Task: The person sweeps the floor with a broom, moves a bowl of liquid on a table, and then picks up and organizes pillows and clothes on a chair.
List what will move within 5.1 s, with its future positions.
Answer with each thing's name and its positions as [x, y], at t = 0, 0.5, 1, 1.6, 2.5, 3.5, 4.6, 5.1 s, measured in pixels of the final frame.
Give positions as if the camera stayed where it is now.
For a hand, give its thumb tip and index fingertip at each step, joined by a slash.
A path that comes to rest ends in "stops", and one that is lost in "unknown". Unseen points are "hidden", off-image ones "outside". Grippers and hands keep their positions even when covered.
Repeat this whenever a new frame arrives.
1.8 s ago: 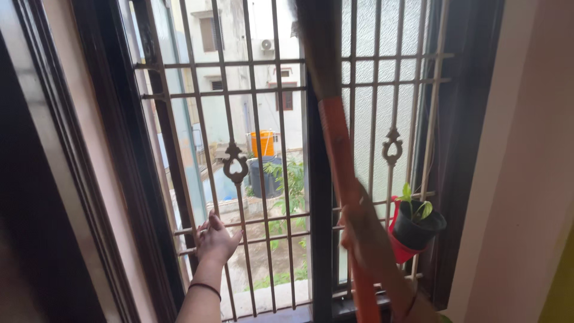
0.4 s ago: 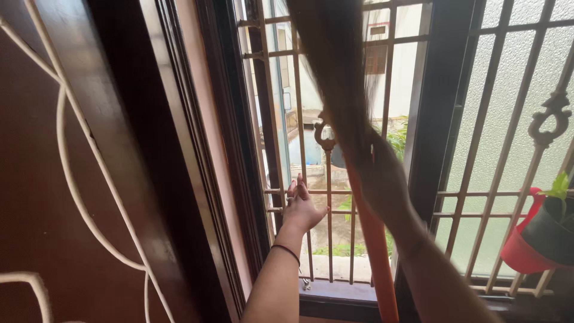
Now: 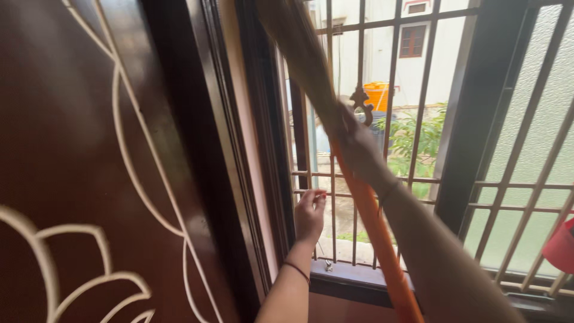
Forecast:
grass broom with orange handle: [341, 148] [372, 210] [369, 286] [385, 194] [426, 239] [392, 266] [409, 191] [371, 309]
left hand: [325, 196]/[324, 193] [300, 191]/[304, 194] [317, 234]/[333, 232] [305, 231]/[315, 235] [344, 261]/[342, 275] [389, 228]/[375, 214] [420, 160]/[414, 151] [384, 299]/[375, 277]
right hand: [338, 124]/[340, 98] [368, 198]/[376, 163] [357, 268]/[358, 246] [381, 161]/[385, 127] [410, 187]/[429, 155] [452, 180]/[459, 140] [475, 123]/[493, 85] [476, 132]/[493, 88]

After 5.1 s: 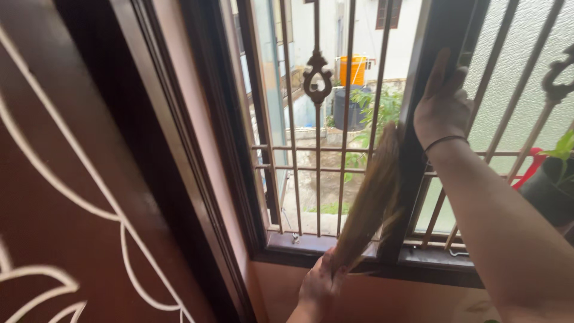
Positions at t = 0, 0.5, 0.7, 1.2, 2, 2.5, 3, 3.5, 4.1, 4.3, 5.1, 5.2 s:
grass broom with orange handle: [330, 276] outside [305, 297] outside [266, 303] outside outside outside outside outside outside outside
left hand: [342, 266]/[335, 246] [308, 320]/[305, 301] [317, 284]/[311, 263] [302, 319]/[292, 298] [271, 283]/[263, 279] outside [321, 313]/[328, 302] [298, 314]/[314, 314] outside outside outside outside
right hand: [433, 98]/[451, 50] [434, 104]/[457, 55] [433, 102]/[456, 56] [435, 104]/[458, 59] [433, 119]/[432, 95] [427, 126]/[428, 99] [390, 256]/[389, 242] outside outside outside outside outside

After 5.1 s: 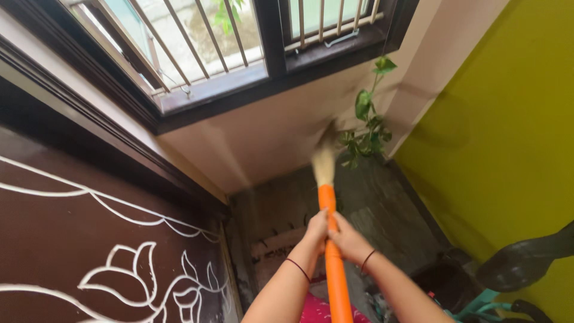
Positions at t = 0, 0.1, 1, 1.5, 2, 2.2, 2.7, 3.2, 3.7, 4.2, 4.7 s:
grass broom with orange handle: [326, 188] [310, 202] [345, 237] [276, 223] [267, 215] [244, 221] [248, 215] [314, 193] [283, 185] [281, 198] [290, 208]
left hand: [328, 208]/[337, 215] [320, 220]/[325, 224] [285, 288]/[278, 279] [266, 263]/[262, 256] [249, 270]/[245, 264] [253, 268]/[249, 262] [258, 269]/[255, 263] [273, 264]/[270, 257] [299, 228]/[298, 204] [324, 212]/[326, 206] [330, 206]/[330, 197]
right hand: [325, 233]/[331, 213] [318, 270]/[322, 234] [357, 291]/[361, 275] [309, 286]/[307, 261] [298, 266]/[290, 257] [285, 250]/[285, 246] [290, 254]/[282, 246] [321, 243]/[322, 232] [308, 231]/[309, 220] [359, 205]/[359, 207] [354, 211]/[355, 211]

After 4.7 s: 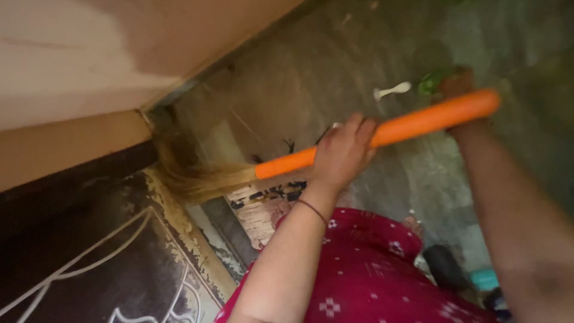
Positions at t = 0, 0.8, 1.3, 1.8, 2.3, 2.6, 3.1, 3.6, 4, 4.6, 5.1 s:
grass broom with orange handle: [257, 171] [263, 159] outside hidden outside outside outside outside outside [264, 322] [390, 119]
loose green leaf: [431, 84] hidden hidden outside outside hidden hidden hidden hidden hidden hidden
small white plastic spoon: [392, 90] hidden hidden outside outside hidden hidden hidden hidden hidden hidden
left hand: [370, 147]/[372, 124] [369, 118]/[380, 94] outside/[464, 309] unknown
right hand: [428, 109]/[430, 107] [375, 112]/[379, 104] [405, 257]/[405, 247] outside outside outside outside outside outside outside outside/[460, 322]

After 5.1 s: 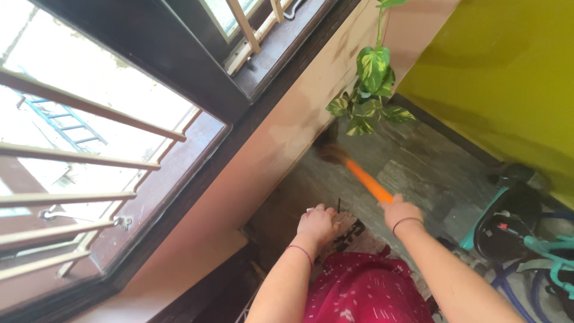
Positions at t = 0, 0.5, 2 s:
grass broom with orange handle: [349, 163] [380, 140] [500, 194]
left hand: [339, 225]/[333, 215] [352, 215]/[345, 203] [504, 207]/[509, 192]
right hand: [382, 204]/[396, 203] [405, 201]/[401, 189] [464, 239]/[463, 228]

